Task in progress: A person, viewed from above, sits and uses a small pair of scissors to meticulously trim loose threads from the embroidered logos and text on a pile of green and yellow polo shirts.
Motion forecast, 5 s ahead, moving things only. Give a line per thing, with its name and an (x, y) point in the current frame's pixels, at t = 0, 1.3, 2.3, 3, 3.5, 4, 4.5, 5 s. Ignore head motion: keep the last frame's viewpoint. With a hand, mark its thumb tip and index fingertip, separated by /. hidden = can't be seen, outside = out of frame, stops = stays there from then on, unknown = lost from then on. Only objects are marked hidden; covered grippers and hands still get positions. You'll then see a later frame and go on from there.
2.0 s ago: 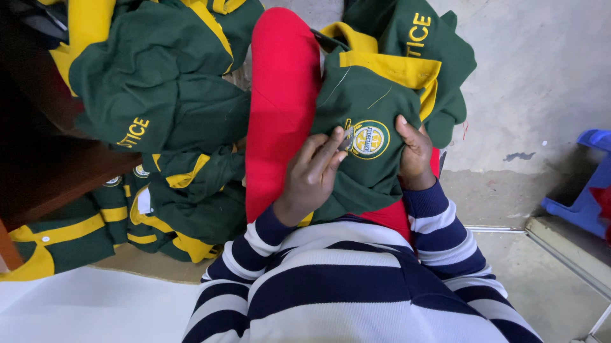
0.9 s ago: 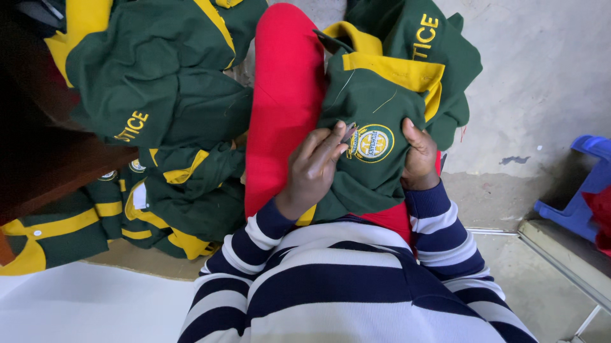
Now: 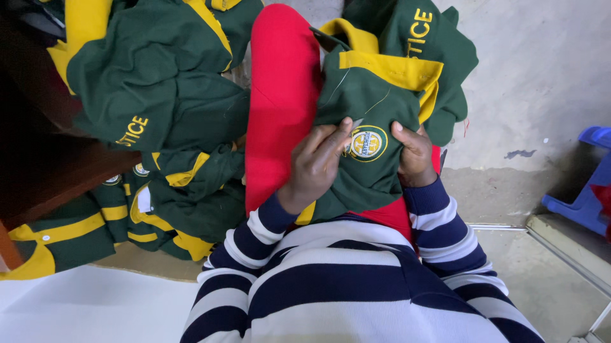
small thread scissors: (349, 132) (362, 150) (355, 147) (355, 149) (350, 143) (347, 144) (353, 143) (345, 146)
left hand: (350, 144)/(352, 127) (370, 164)/(365, 145) (361, 161)/(355, 143) (359, 163)/(353, 143) (351, 158)/(351, 134) (355, 145)/(359, 135) (370, 157)/(356, 143) (312, 122)/(318, 114)
right hand: (392, 130)/(395, 101) (392, 120)/(401, 97) (403, 125)/(410, 102) (403, 126)/(410, 102) (398, 127)/(407, 98) (394, 128)/(402, 100) (387, 129)/(394, 102) (394, 127)/(393, 103)

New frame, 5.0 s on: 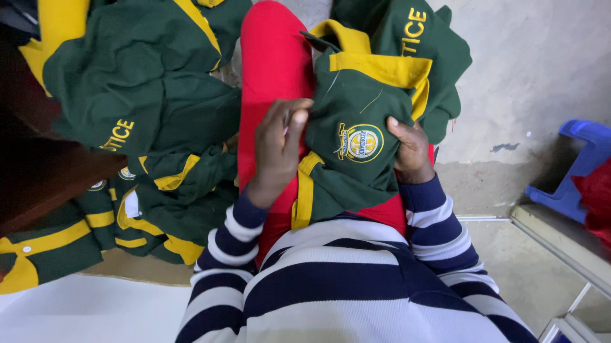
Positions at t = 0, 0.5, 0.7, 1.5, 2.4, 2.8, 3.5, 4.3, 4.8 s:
small thread scissors: (341, 148) (333, 150) (337, 149) (342, 160) (322, 146) (325, 147) (326, 144) (338, 141) (362, 243)
left hand: (308, 124)/(314, 115) (335, 163)/(333, 140) (339, 163)/(337, 142) (347, 175)/(342, 150) (331, 153)/(348, 142) (332, 159)/(349, 154) (333, 158)/(345, 151) (342, 155)/(354, 148) (379, 263)/(398, 238)
right hand: (389, 127)/(387, 102) (394, 123)/(379, 106) (394, 123)/(380, 106) (397, 124)/(387, 105) (390, 122)/(370, 110) (392, 114)/(367, 109) (394, 110)/(368, 107) (387, 110)/(372, 103) (387, 135)/(377, 113)

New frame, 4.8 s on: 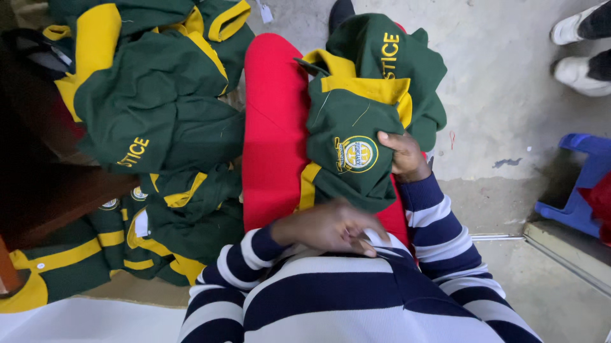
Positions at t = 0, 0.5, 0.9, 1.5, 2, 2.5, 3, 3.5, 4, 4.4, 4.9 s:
small thread scissors: (357, 238) (324, 174) (334, 176) (334, 166) (349, 171) (349, 165) (349, 166) (349, 165) (344, 163) (330, 144) (338, 153)
left hand: (374, 256)/(391, 232) (344, 171)/(341, 150) (341, 168)/(344, 168) (331, 166)/(335, 161) (354, 188)/(361, 169) (346, 180)/(348, 160) (349, 182)/(351, 161) (348, 181)/(350, 162) (348, 176)/(352, 159) (330, 161)/(332, 140) (340, 169)/(339, 149)
right hand: (379, 143)/(368, 124) (381, 132)/(371, 116) (375, 135)/(371, 117) (380, 136)/(378, 112) (385, 126)/(377, 113) (385, 123)/(376, 111) (385, 123)/(375, 109) (384, 123)/(374, 110) (386, 124)/(378, 112) (388, 132)/(375, 116) (399, 132)/(377, 117)

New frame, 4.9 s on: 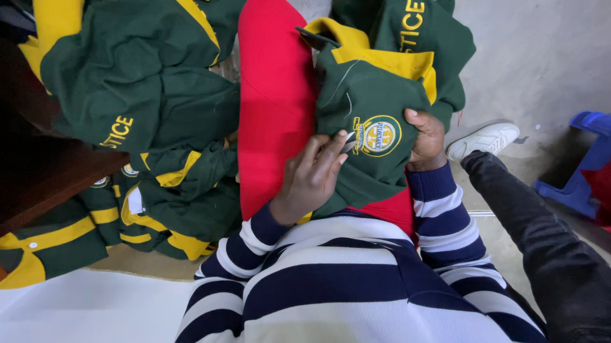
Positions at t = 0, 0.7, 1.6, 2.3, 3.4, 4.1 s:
right hand: (412, 117)/(389, 98) (410, 118)/(387, 99) (410, 114)/(387, 98) (407, 108)/(382, 100) (398, 107)/(379, 97) (395, 110)/(377, 100)

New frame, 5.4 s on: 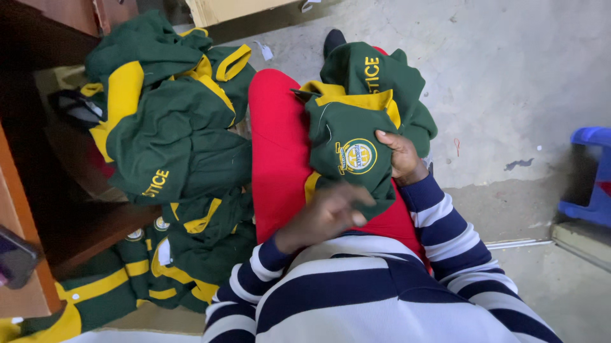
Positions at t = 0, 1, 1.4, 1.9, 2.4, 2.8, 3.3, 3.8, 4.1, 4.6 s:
small thread scissors: hidden (269, 155) (338, 180) (296, 167) (339, 173) (312, 173) (320, 174) (335, 197) (309, 173) (325, 176)
left hand: (363, 225)/(361, 202) (292, 159)/(292, 170) (341, 171)/(342, 164) (315, 162)/(318, 163) (341, 166)/(342, 162) (335, 174)/(332, 164) (332, 169)/(332, 171) (347, 190)/(347, 195) (333, 179)/(322, 167) (328, 186)/(323, 167)
right hand: (377, 137)/(361, 133) (376, 135)/(363, 134) (377, 136)/(361, 136) (377, 135)/(362, 136) (375, 139)/(361, 138) (380, 135)/(364, 134) (380, 135)/(363, 134) (379, 136)/(363, 134) (381, 131)/(361, 131) (387, 130)/(364, 132)

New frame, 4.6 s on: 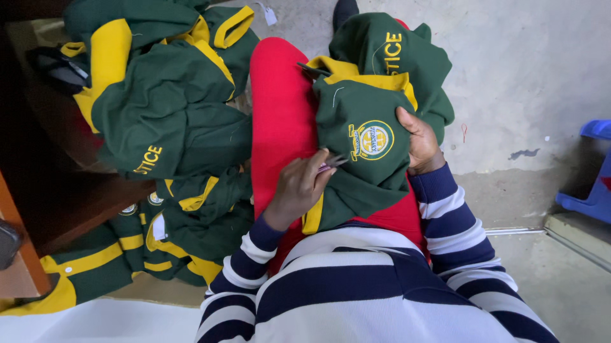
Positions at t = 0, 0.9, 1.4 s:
left hand: (334, 175)/(330, 154) (336, 171)/(342, 165) (339, 171)/(345, 165)

